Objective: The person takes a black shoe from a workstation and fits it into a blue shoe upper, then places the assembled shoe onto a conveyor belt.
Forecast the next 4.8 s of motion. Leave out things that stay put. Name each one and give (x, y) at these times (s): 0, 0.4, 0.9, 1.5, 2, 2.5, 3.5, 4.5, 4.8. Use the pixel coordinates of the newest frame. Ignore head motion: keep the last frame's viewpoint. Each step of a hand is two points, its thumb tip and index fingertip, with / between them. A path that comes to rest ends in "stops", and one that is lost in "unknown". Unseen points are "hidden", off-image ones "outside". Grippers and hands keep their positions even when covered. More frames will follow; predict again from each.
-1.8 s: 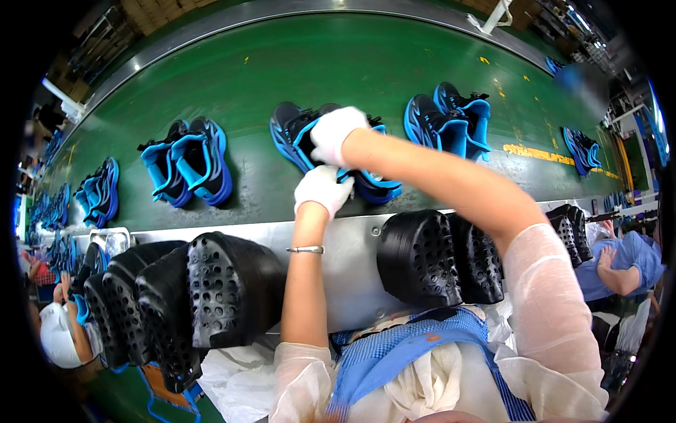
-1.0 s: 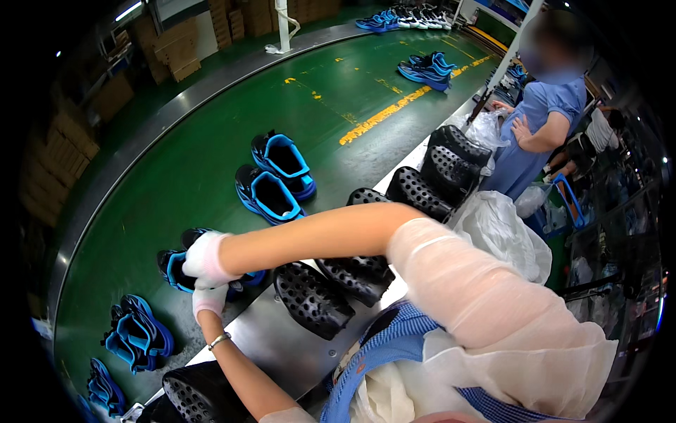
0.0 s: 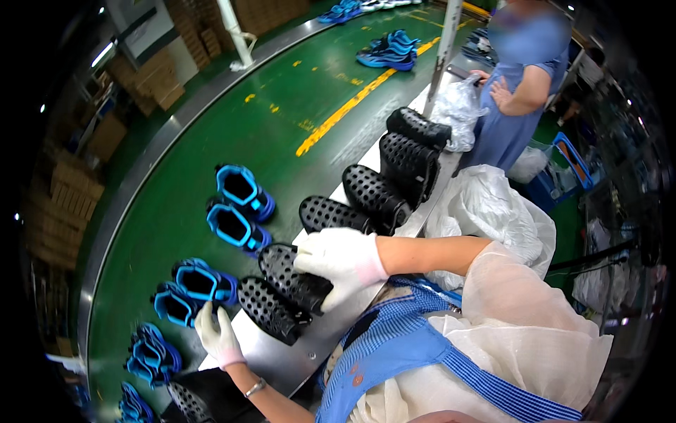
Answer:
black and blue sneaker: (206, 281) (206, 281) (206, 281) (206, 281) (182, 290) (183, 289) (195, 295) (177, 305) (177, 305)
black perforated shoe insert: (293, 275) (240, 301) (202, 312) (197, 287) (205, 286) hidden hidden hidden hidden
black perforated shoe insert: hidden hidden hidden hidden (277, 302) (277, 302) (277, 302) (232, 322) (219, 318)
left hand: (219, 311)/(209, 304) (200, 314)/(209, 283) (197, 323)/(191, 292) (206, 299)/(204, 290) (236, 284)/(230, 282) (245, 284)/(239, 287) (228, 296)/(227, 305) (182, 324)/(210, 290) (188, 320)/(192, 282)
right hand: (327, 301)/(310, 269) (297, 321)/(259, 288) (244, 320)/(229, 288) (225, 285)/(231, 265) (202, 279)/(215, 253) (205, 285)/(207, 281) (271, 306)/(261, 285) (285, 342)/(259, 310) (262, 333)/(239, 300)

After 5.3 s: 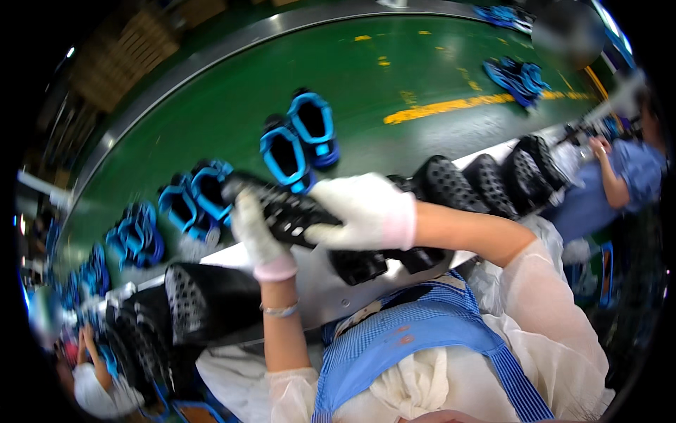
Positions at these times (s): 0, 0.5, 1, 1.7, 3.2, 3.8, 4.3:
black and blue sneaker: (285, 157) (275, 150) (277, 154) (274, 157) (269, 149) (249, 167) (225, 182)
black perforated shoe insert: (277, 207) (310, 165) (290, 162) (292, 159) hidden hidden hidden
left hand: (240, 196)/(248, 181) (307, 186)/(295, 176) (326, 183)/(316, 183) (323, 184)/(312, 183) (310, 193)/(296, 194) (257, 186)/(244, 171) (301, 162)/(293, 148)
right hand: (315, 234)/(327, 207) (319, 164)/(340, 152) (292, 156)/(311, 146) (297, 158)/(316, 146) (281, 179)/(279, 172) (457, 234)/(449, 195) (439, 253)/(433, 216)

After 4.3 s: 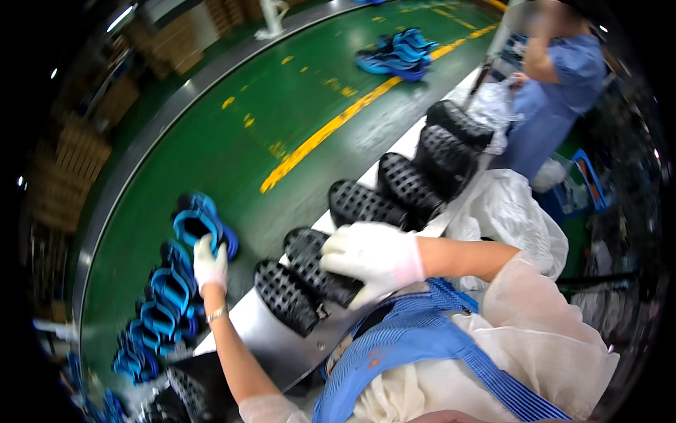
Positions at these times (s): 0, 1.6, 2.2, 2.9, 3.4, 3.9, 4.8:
black and blue sneaker: (203, 224) (208, 236) (208, 236) (209, 239) (207, 239) (204, 250) hidden
black perforated shoe insert: (320, 264) (209, 278) (232, 257) hidden hidden hidden hidden
left hand: (222, 246)/(211, 236) (193, 285)/(196, 265) (240, 274)/(225, 267) (255, 245)/(248, 245) (257, 243)/(250, 249) (227, 263)/(211, 257) (266, 273)/(256, 272)
right hand: (358, 298)/(335, 266) (242, 290)/(249, 258) (249, 258)/(256, 240) (218, 248)/(222, 241) (196, 242)/(207, 239) (280, 193)/(284, 182) (407, 67)/(410, 60)

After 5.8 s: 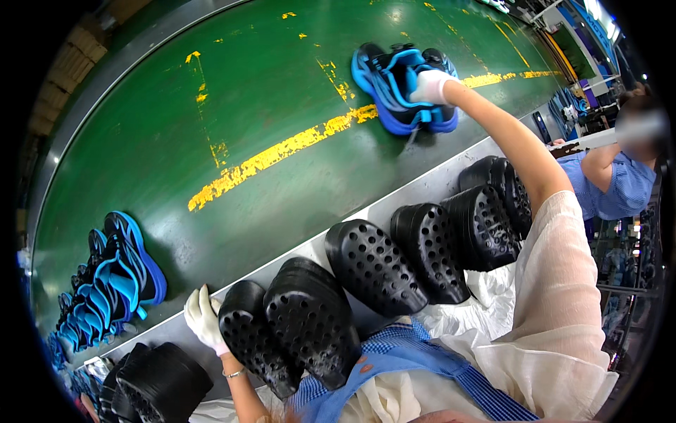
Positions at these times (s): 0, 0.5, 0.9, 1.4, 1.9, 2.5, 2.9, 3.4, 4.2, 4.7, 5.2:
black and blue sneaker: (388, 91) (217, 219) (217, 219) (217, 219) (217, 219) (205, 218) (211, 213) (208, 230) (200, 213) (211, 194) (216, 199)
black and blue sneaker: (436, 74) (290, 163) (276, 178) stops
black perforated shoe insert: (255, 338) (255, 338) (255, 338) (275, 332) (238, 320) (256, 250) (273, 304) (295, 305) (227, 197) hidden hidden
left hand: (211, 302)/(203, 288) (218, 286)/(209, 277) (222, 282)/(213, 272) (213, 285)/(205, 271) (180, 327)/(189, 289) (199, 209)/(179, 194) (181, 201)/(183, 192) (184, 230)/(177, 218) (255, 247)/(241, 231) (272, 235)/(264, 226) (265, 232)/(253, 229)
right hand: (412, 97)/(423, 94) (253, 197)/(271, 180) (316, 372)/(290, 341) (319, 373)/(296, 358) (279, 366)/(248, 315) (281, 278)/(303, 244) (306, 338)/(317, 302) (328, 338)/(338, 300) (216, 206)/(236, 192) (230, 205)/(220, 195) (251, 256)/(258, 227)

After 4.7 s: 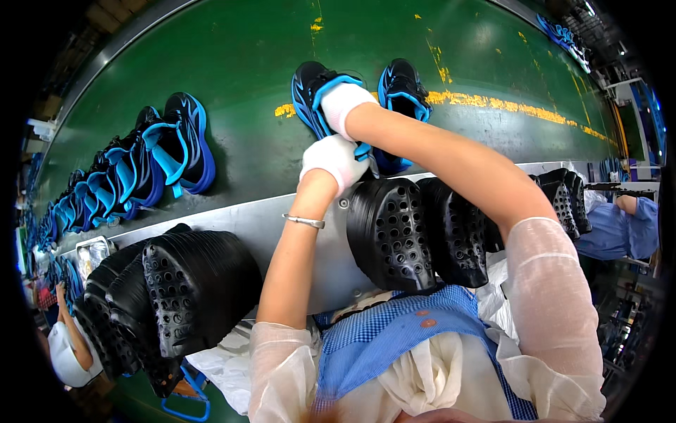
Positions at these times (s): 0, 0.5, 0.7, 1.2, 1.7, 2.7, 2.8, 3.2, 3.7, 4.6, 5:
black and blue sneaker: (320, 102) (325, 107) (308, 112) (303, 113) (282, 129) stops
black and blue sneaker: (401, 95) (401, 95) (401, 95) (401, 95) (401, 95) (401, 95) (401, 95) (392, 105) (391, 120) (377, 101) (369, 103)
black perforated shoe insert: (466, 241) (466, 241) (466, 241) (479, 225) (446, 210) (456, 99) (464, 112) (436, 128) (409, 114) (401, 109) (383, 111)
left hand: (367, 160)/(355, 152) (363, 154)/(344, 151) (351, 149)/(329, 151) (360, 155)/(340, 116) (442, 165)/(461, 142) (390, 80)/(367, 61) (379, 96)/(371, 65) (399, 78)/(383, 76) (385, 82)/(371, 77) (415, 152)/(407, 137) (415, 159)/(403, 145)
right hand: (333, 119)/(323, 108) (393, 153)/(397, 135) (492, 245)/(488, 212) (493, 265)/(500, 226) (492, 260)/(493, 188) (488, 125)/(487, 122) (495, 133)/(498, 130) (461, 127)/(475, 133) (414, 111)/(440, 110) (400, 100)/(425, 112) (388, 119)/(403, 118)

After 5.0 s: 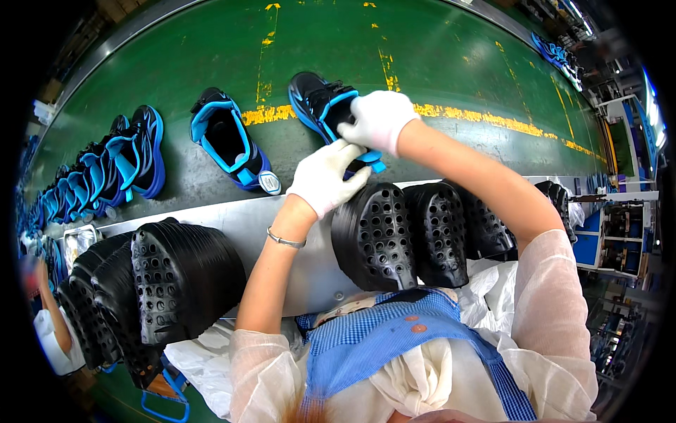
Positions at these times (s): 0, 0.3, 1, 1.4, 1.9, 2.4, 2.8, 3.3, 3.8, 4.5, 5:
black and blue sneaker: (326, 111) (317, 112) (314, 113) (324, 116) (282, 122) stops
left hand: (370, 171)/(361, 155) (376, 170)/(363, 164) (371, 167)/(358, 159) (361, 162)/(341, 161) (300, 224)/(295, 203) (313, 270)/(308, 252) (308, 268)/(305, 251) unknown
right hand: (348, 127)/(366, 126) (334, 127)/(336, 122) (337, 127)/(338, 123) (349, 119)/(362, 113) (474, 288)/(476, 284) (440, 261)/(443, 260) (438, 257)/(441, 260) (439, 256)/(442, 259) (440, 255)/(444, 258) (441, 254)/(444, 256) (452, 273)/(454, 263)

